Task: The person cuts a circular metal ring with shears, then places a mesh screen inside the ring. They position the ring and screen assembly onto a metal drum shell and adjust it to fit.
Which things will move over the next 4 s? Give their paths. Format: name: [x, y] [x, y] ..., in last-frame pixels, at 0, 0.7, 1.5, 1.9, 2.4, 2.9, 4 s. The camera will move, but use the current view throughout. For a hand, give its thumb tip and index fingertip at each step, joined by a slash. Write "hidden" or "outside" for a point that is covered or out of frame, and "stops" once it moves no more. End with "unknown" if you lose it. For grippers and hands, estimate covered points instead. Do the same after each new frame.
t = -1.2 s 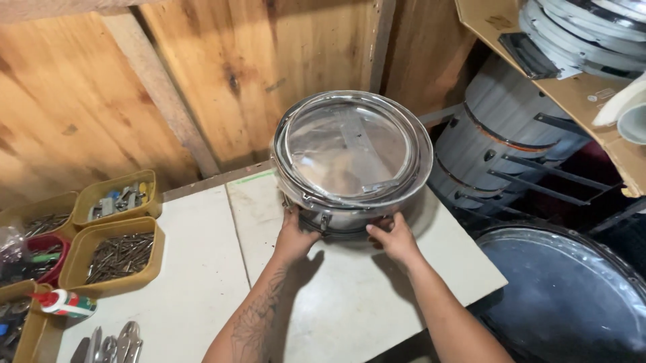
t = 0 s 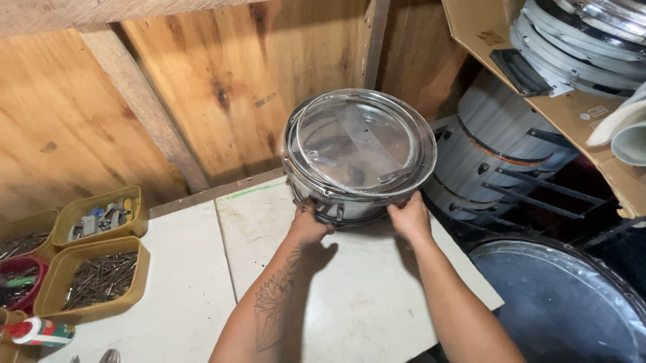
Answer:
thin metal ring with clear screen: [366, 140] [366, 140] [366, 140] [350, 147] [363, 133] [354, 132] [359, 135]
left hand: [335, 232]/[312, 202] [333, 236]/[313, 204] [323, 244]/[314, 225] [300, 195]/[297, 190] [314, 188]/[303, 170] [305, 226]/[298, 214] [311, 162]/[303, 170]
right hand: [390, 207]/[402, 202] [398, 202]/[406, 198] [391, 195]/[392, 190] [400, 172]/[405, 178] [402, 146]/[404, 147] [407, 150]/[404, 151] [404, 163]/[424, 167]

